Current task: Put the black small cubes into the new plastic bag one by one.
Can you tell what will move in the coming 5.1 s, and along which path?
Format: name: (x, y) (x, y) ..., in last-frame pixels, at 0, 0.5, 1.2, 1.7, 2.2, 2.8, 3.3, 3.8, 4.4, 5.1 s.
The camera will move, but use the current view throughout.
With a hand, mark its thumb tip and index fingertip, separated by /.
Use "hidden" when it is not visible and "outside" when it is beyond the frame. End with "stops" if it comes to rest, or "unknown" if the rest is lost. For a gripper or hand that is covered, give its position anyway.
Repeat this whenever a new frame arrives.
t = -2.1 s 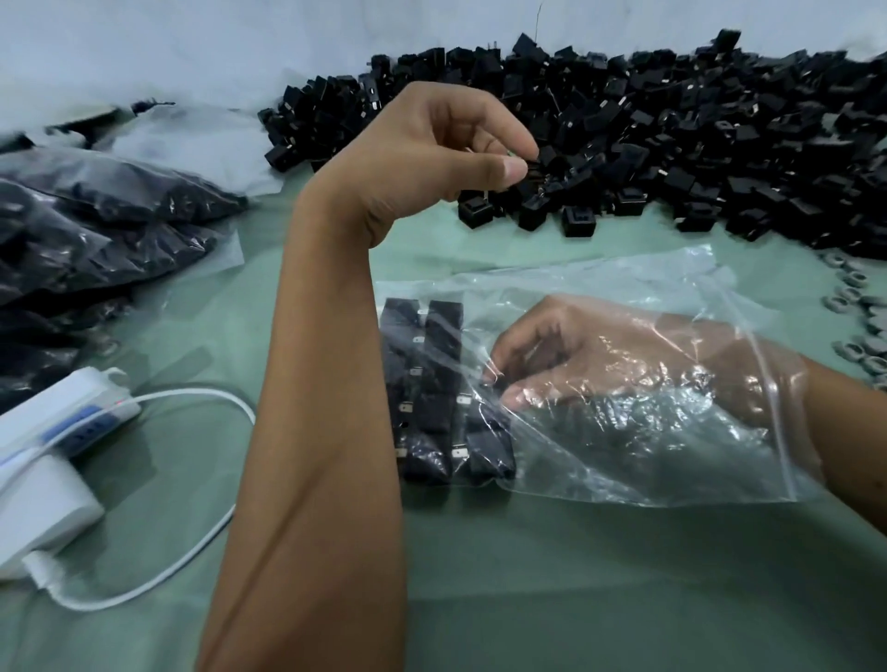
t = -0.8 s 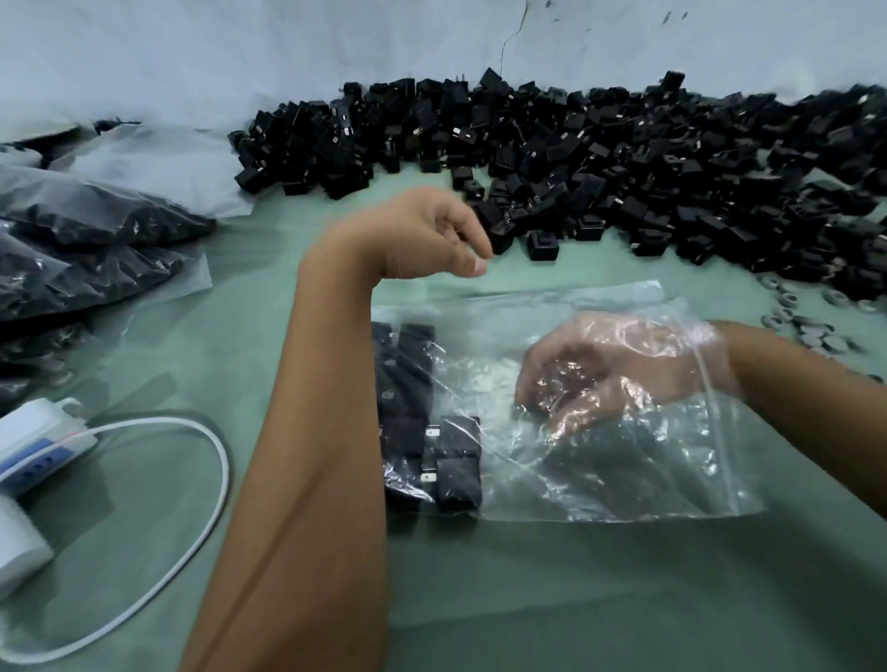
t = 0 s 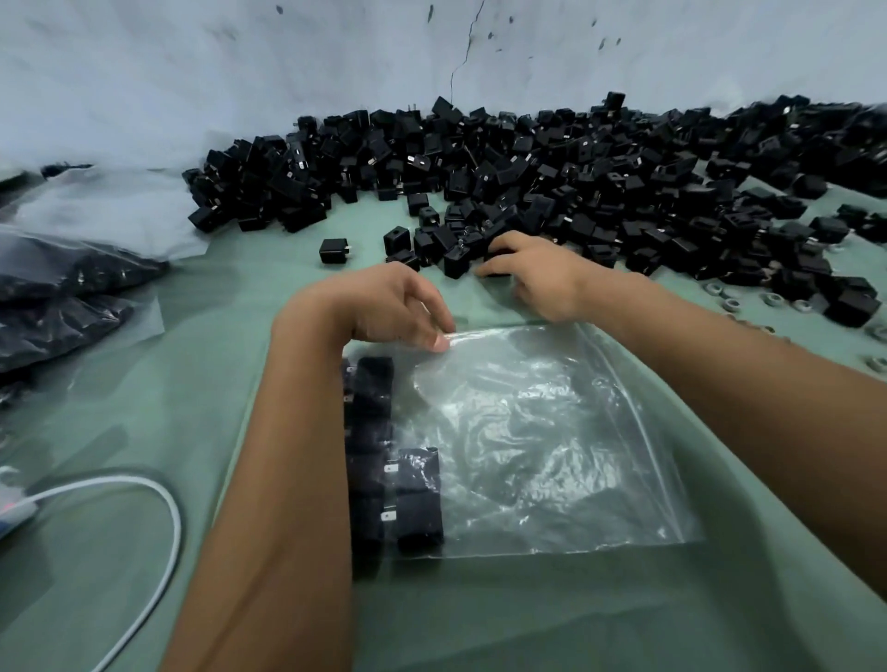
clear zip plastic bag: (499, 443) (492, 433) (476, 437) (472, 438) (489, 440) (500, 428) (498, 426) (492, 433) (483, 440) (483, 440)
black plug cube: (498, 263) (606, 302) (617, 325) (592, 374) (466, 414) (427, 422) stops
black plug cube: hidden hidden hidden hidden hidden hidden hidden (448, 266) (455, 261) (465, 245)
left hand: (447, 347)/(449, 335) (436, 342)/(449, 327) (576, 348)/(622, 338) (573, 354)/(589, 344) (611, 342)/(628, 333) (389, 193)/(388, 216) (379, 192)/(375, 214) (395, 260)/(397, 269) (377, 277)/(374, 285) (404, 267)/(404, 270)
right hand: (505, 286)/(484, 275) (617, 291)/(592, 282) (623, 323)/(609, 324) (613, 395)/(584, 371) (519, 461)/(496, 402) (446, 416)/(424, 399) (410, 426)/(399, 415) (544, 388)/(523, 390) (472, 275)/(457, 255) (456, 256)/(456, 203)

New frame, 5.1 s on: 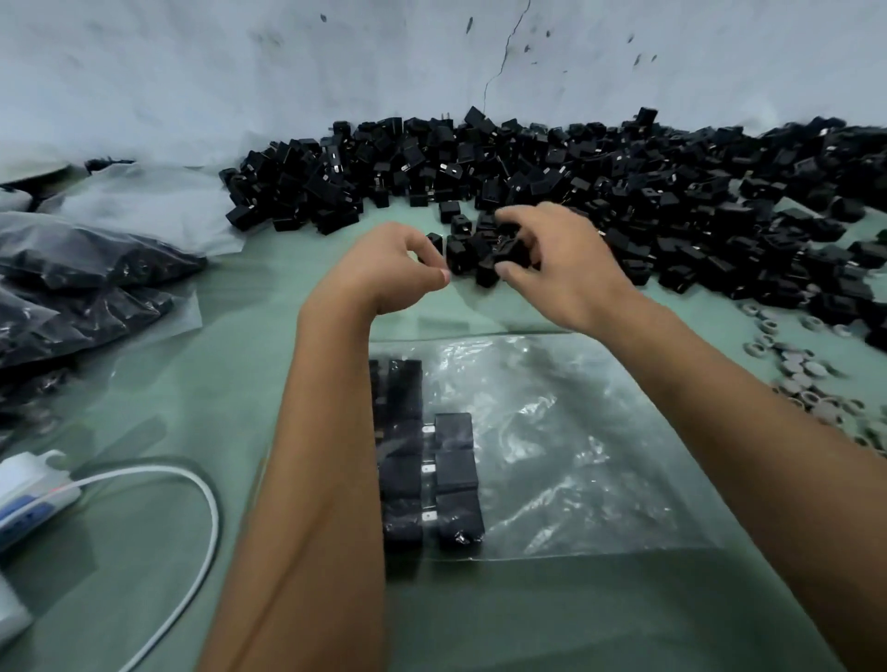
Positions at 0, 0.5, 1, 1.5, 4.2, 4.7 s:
black plug cube: (511, 255) (688, 308) (630, 390) (532, 382) (451, 401) (451, 401)
left hand: (447, 274)/(447, 276) (590, 342)/(680, 367) (596, 370)/(610, 358) (619, 310)/(624, 301) (419, 343)/(422, 348) (394, 295)/(397, 303)
right hand: (499, 265)/(500, 213) (671, 313)/(683, 286) (628, 401)/(613, 383) (550, 399)/(533, 370) (536, 393)/(499, 364) (622, 248)/(580, 255)

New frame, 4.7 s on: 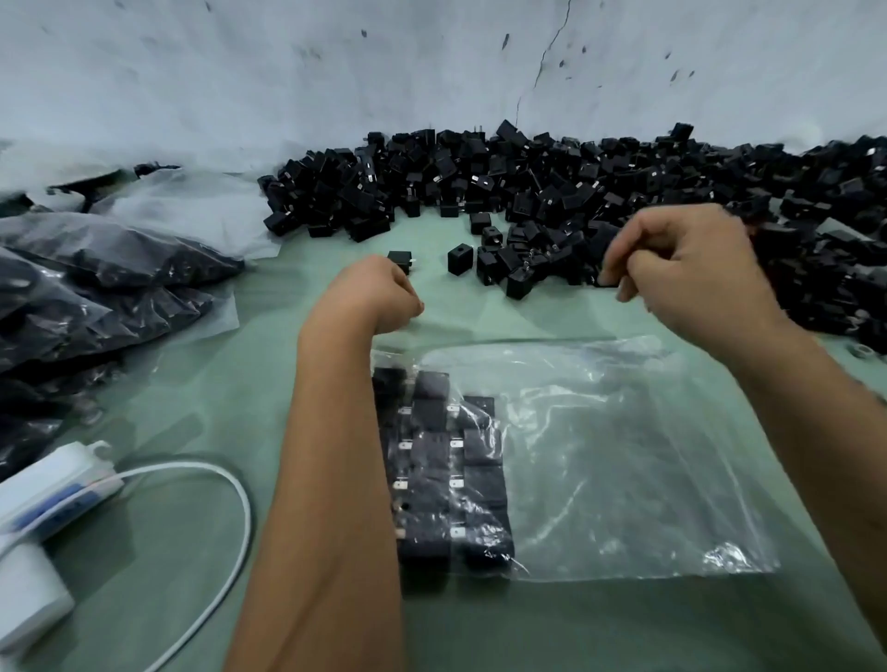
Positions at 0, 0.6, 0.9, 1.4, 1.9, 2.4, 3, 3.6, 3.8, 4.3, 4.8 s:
clear zip plastic bag: (554, 464) (554, 464) (554, 464) (538, 472) (527, 467) (539, 456) (544, 453) (525, 452) stops
black plug cube: (399, 260) (392, 284) (538, 240) (690, 328) (660, 389) (592, 398) (563, 408) (516, 400) (509, 396) (489, 381) (473, 380)
left hand: (416, 304)/(418, 312) (390, 297)/(383, 306) (441, 287)/(443, 290) (608, 351)/(701, 368) (630, 373)/(642, 361) (655, 338)/(669, 326) (592, 316)/(596, 309) (440, 351)/(455, 350) (456, 346)/(461, 353) (468, 354)/(468, 351) (470, 348)/(470, 345)
right hand: (647, 264)/(605, 270) (402, 295)/(395, 286) (520, 239)/(513, 226) (691, 306)/(672, 332) (655, 403)/(637, 394) (606, 398)/(592, 380) (559, 414)/(558, 396) (536, 400)/(519, 389) (534, 386)/(514, 386) (512, 413)/(498, 379) (506, 421)/(483, 357)

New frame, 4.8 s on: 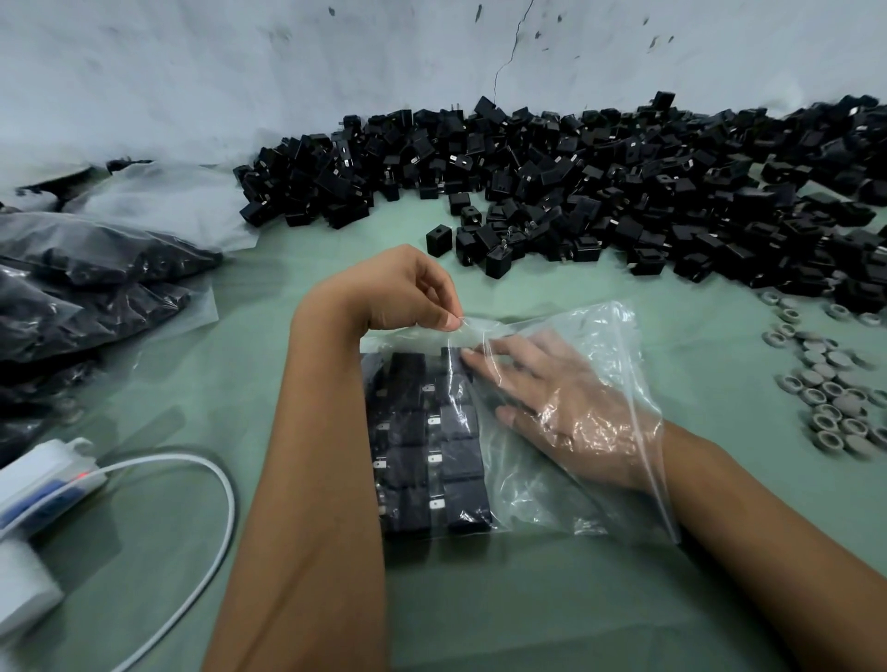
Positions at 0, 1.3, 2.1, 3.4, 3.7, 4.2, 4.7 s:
clear zip plastic bag: (506, 430) (497, 427) (496, 427) (521, 431) (521, 431) (518, 435) (526, 437)
black plug cube: hidden hidden (500, 263) (497, 263) (559, 265) (685, 323) (623, 394)
left hand: (453, 329)/(452, 326) (418, 359)/(431, 344) (420, 358)/(425, 347) (467, 309)/(473, 303) (547, 333)/(562, 319) (621, 358)/(661, 353) (640, 361)/(653, 343)
right hand: (491, 399)/(465, 337) (477, 395)/(453, 342) (483, 393)/(458, 345) (511, 288)/(483, 271) (561, 280)/(558, 264) (662, 306)/(652, 304) (617, 407)/(591, 382)

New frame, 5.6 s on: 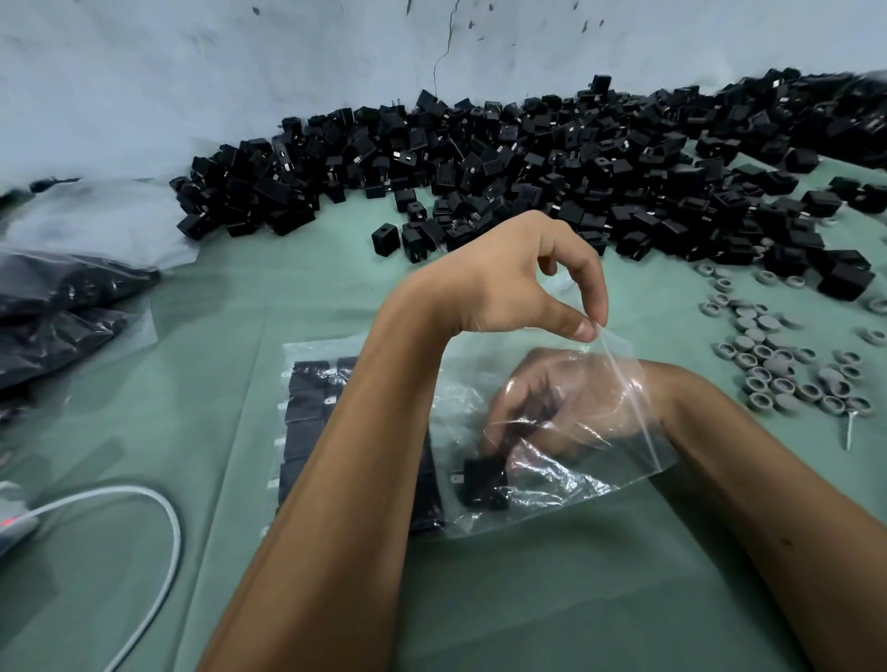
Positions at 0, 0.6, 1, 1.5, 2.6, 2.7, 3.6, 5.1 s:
black plug cube: hidden hidden (592, 243) (589, 244) (541, 391) (520, 410) (472, 444) (465, 449)
left hand: (591, 338)/(598, 320) (589, 342)/(596, 324) (580, 345)/(588, 327) (566, 361)/(573, 347) (558, 338)/(568, 324) (568, 335)/(579, 319) (567, 340)/(577, 324) (544, 354)/(553, 339)

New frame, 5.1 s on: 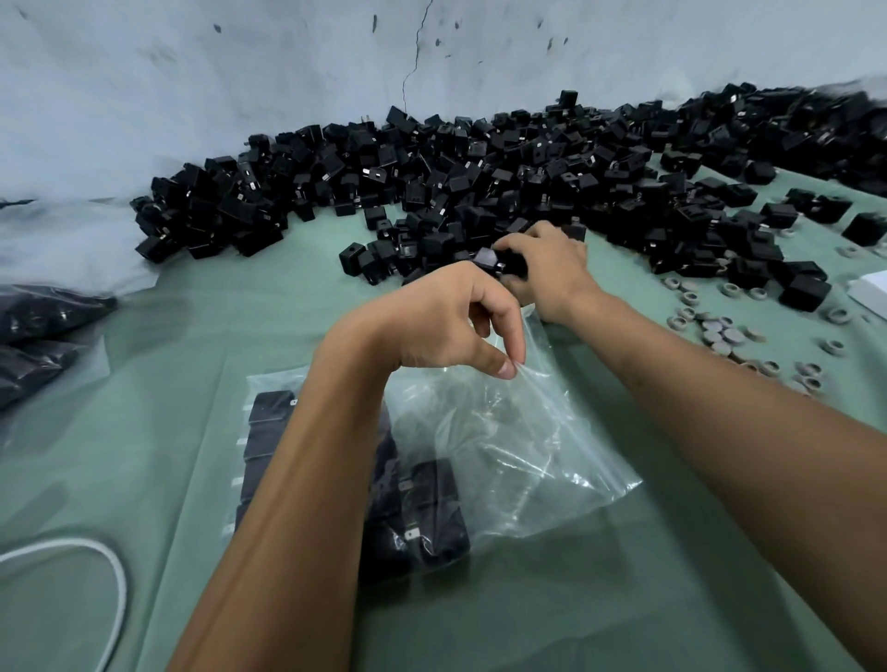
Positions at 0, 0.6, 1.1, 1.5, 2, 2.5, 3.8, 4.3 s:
black plug cube: (511, 262) (569, 273) (579, 300) (505, 402) (453, 413) (439, 419) (420, 447) (420, 447)
left hand: (513, 380)/(520, 365) (514, 374)/(521, 358) (513, 374)/(520, 357) (519, 362)/(527, 347) (526, 357)/(537, 344) (524, 362)/(532, 348) (514, 359)/(527, 344) (520, 373)/(528, 357)
right hand: (503, 277)/(498, 244) (581, 277)/(568, 243) (580, 264)/(570, 315) (518, 400)/(489, 392) (443, 408)/(500, 420) (433, 418)/(438, 389) (475, 422)/(465, 414) (550, 317)/(560, 279)

